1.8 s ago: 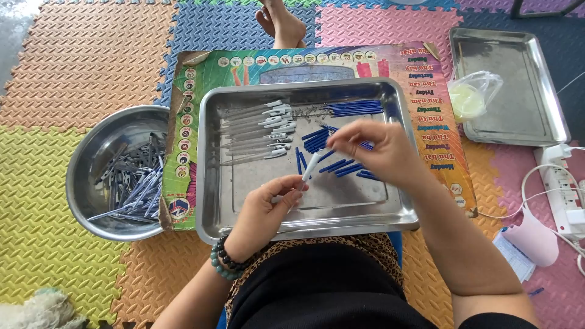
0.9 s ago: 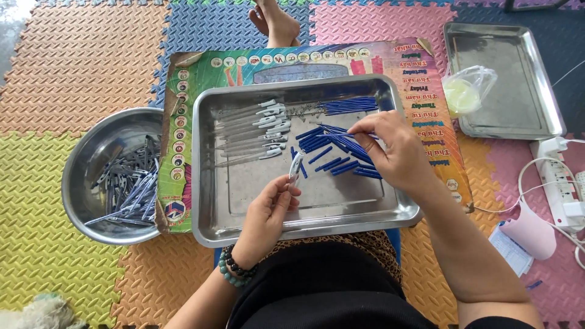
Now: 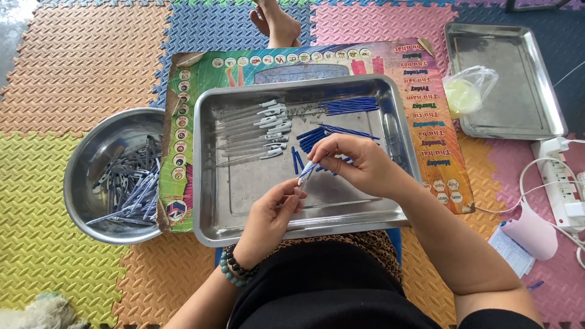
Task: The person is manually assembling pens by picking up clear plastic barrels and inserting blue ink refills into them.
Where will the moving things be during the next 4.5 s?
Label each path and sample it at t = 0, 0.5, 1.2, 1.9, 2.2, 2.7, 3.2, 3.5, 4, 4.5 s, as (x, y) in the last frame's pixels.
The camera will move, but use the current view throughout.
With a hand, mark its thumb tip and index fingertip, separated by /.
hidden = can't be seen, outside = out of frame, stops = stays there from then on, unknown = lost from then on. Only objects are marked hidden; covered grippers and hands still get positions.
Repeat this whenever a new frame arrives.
clear pen barrel with white clip: (300, 184) (295, 181) (299, 184) (292, 178) (296, 179) (300, 186) (300, 182) (300, 183) (300, 183) (263, 181)
blue ink refill: (313, 168) (328, 146) (315, 155) hidden hidden hidden hidden hidden hidden hidden
blue pen plunger: hidden hidden hidden (315, 135) (318, 144) (320, 152) (317, 155) (315, 156) hidden hidden
left hand: (294, 199)/(301, 181) (291, 197)/(297, 179) (293, 199)/(301, 180) (289, 196)/(294, 178) (291, 197)/(296, 178) (293, 199)/(302, 180) (294, 201)/(302, 181) (293, 202)/(299, 183) (293, 201)/(298, 184) (261, 197)/(265, 179)
right hand: (321, 159)/(313, 161) (345, 136)/(339, 133) (325, 140)/(309, 147) (326, 132)/(322, 130) (330, 144)/(326, 138) (325, 144)/(326, 136) (322, 152)/(316, 147) (319, 154)/(315, 153) (319, 154)/(312, 153) (323, 140)/(318, 138)

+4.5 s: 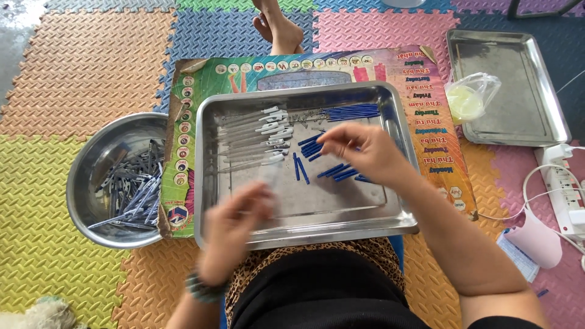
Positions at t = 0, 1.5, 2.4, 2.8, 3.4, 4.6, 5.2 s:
clear pen barrel with white clip: (251, 164) (302, 187) (296, 191) (294, 191) (299, 194) (295, 193) (302, 197)
blue ink refill: hidden hidden (353, 144) (356, 150) (340, 165) hidden hidden
blue pen plunger: hidden hidden hidden hidden hidden (325, 145) (325, 164)
left hand: (263, 204)/(267, 186) (298, 206)/(304, 194) (293, 211)/(299, 193) (292, 209)/(297, 192) (294, 210)/(301, 194) (293, 211)/(298, 194) (297, 212)/(304, 197)
right hand: (325, 148)/(320, 146) (316, 160)/(316, 151) (358, 149)/(361, 147) (362, 153)/(367, 153) (360, 165)/(355, 157) (337, 148)/(335, 145) (327, 167)/(327, 148)

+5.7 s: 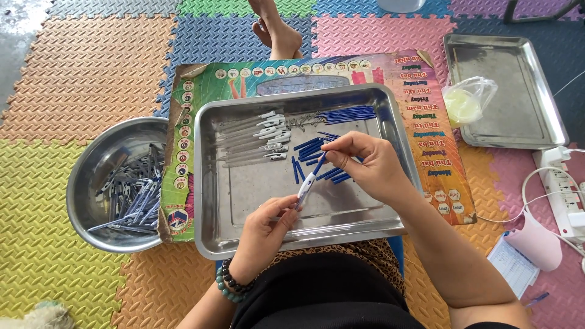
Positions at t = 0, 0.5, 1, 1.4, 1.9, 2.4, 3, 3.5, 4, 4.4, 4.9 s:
clear pen barrel with white clip: (300, 197) (300, 195) (301, 196) (301, 196) (117, 172) hidden hidden hidden hidden hidden hidden
clear pen barrel with white clip: (254, 160) (254, 160) (254, 160) (254, 160) (254, 160) (255, 160) (285, 181) (304, 191) stops
blue ink refill: hidden hidden hidden hidden hidden hidden hidden hidden (340, 137) (346, 141) (331, 164)
left hand: (295, 214)/(301, 199) (293, 213)/(300, 197) (294, 214)/(301, 198) (293, 215)/(301, 199) (119, 185)/(112, 173) (248, 169)/(251, 163) (283, 204)/(285, 187) (300, 212)/(303, 194) stops
right hand: (328, 157)/(323, 151) (323, 165)/(317, 162) (318, 173)/(321, 175) (321, 174)/(315, 172) (314, 131)/(316, 131) (306, 126)/(309, 125) (309, 126)/(310, 125) (317, 164)/(316, 164) (349, 145)/(344, 136) (352, 149)/(358, 150) (346, 162)/(342, 157)

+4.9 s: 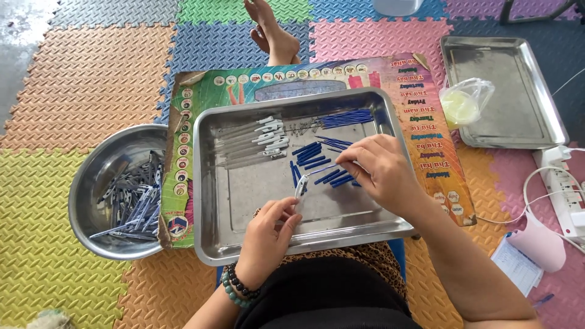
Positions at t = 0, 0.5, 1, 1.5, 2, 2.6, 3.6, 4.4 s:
blue pen plunger: hidden hidden (326, 177) (318, 164) (324, 173) (321, 171) (316, 175) hidden
left hand: (297, 218)/(298, 201) (299, 219)/(302, 204) (296, 217)/(295, 200) (294, 215)/(293, 197) (295, 217)/(297, 202) (294, 217)/(296, 199) (294, 218)/(295, 201) (235, 171)/(233, 149)
right hand: (343, 166)/(338, 161) (342, 169)/(332, 158) (340, 173)/(327, 170) (337, 166)/(334, 161) (331, 165)/(332, 156) (327, 167)/(326, 160) (320, 176)/(313, 172) (295, 146)/(303, 144)

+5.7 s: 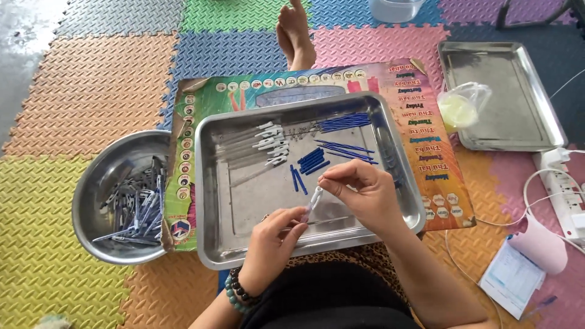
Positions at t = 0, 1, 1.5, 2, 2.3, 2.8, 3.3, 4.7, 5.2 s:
clear pen barrel with white clip: (309, 208) (295, 200) (293, 198) (298, 203) (303, 206) (298, 202) (300, 205) (305, 204) (307, 203)
blue ink refill: hidden (349, 154) (331, 167) (335, 170) (327, 164) hidden hidden hidden hidden
blue pen plunger: hidden hidden hidden hidden hidden (360, 168) (326, 181) stops
left hand: (305, 225)/(307, 212) (293, 221)/(296, 198) (291, 220)/(294, 197) (291, 221)/(302, 200) (295, 223)/(306, 203) (292, 221)/(300, 199) (294, 223)/(304, 201) stops
right hand: (322, 187)/(325, 180) (373, 152)/(370, 162) (353, 167)/(349, 162) (351, 165)/(348, 161) (330, 162)/(337, 142) (367, 165)/(372, 164) (336, 183)/(330, 175) (330, 178)/(324, 171) (333, 176)/(327, 172)

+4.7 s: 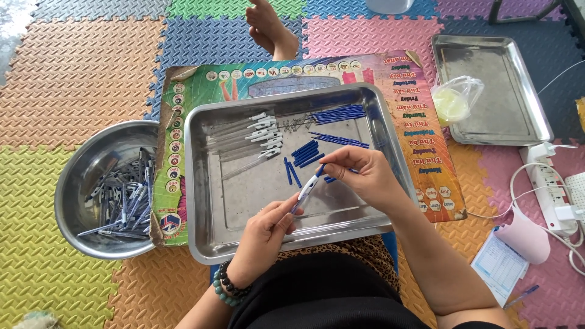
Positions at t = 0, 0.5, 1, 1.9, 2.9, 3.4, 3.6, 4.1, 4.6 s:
clear pen barrel with white clip: (300, 197) (302, 196) (302, 194) (303, 197) (306, 201) (179, 192) (107, 176) hidden hidden
clear pen barrel with white clip: hidden hidden hidden (251, 159) (251, 159) (251, 159) (251, 159) (250, 162) (264, 167)
left hand: (289, 217)/(301, 194) (290, 215)/(301, 195) (290, 215)/(300, 196) (291, 217)/(300, 199) (295, 218)/(305, 202) (193, 201)/(188, 177) (112, 196)/(105, 182) (243, 172)/(246, 169) (262, 193)/(265, 176)
right hand: (325, 170)/(319, 164) (328, 169)/(322, 164) (321, 171)/(320, 165) (325, 179)/(322, 181) (321, 172)/(333, 197) (332, 150)/(337, 148) (329, 130)/(331, 130) (313, 126)/(317, 123) (317, 128)/(314, 125)

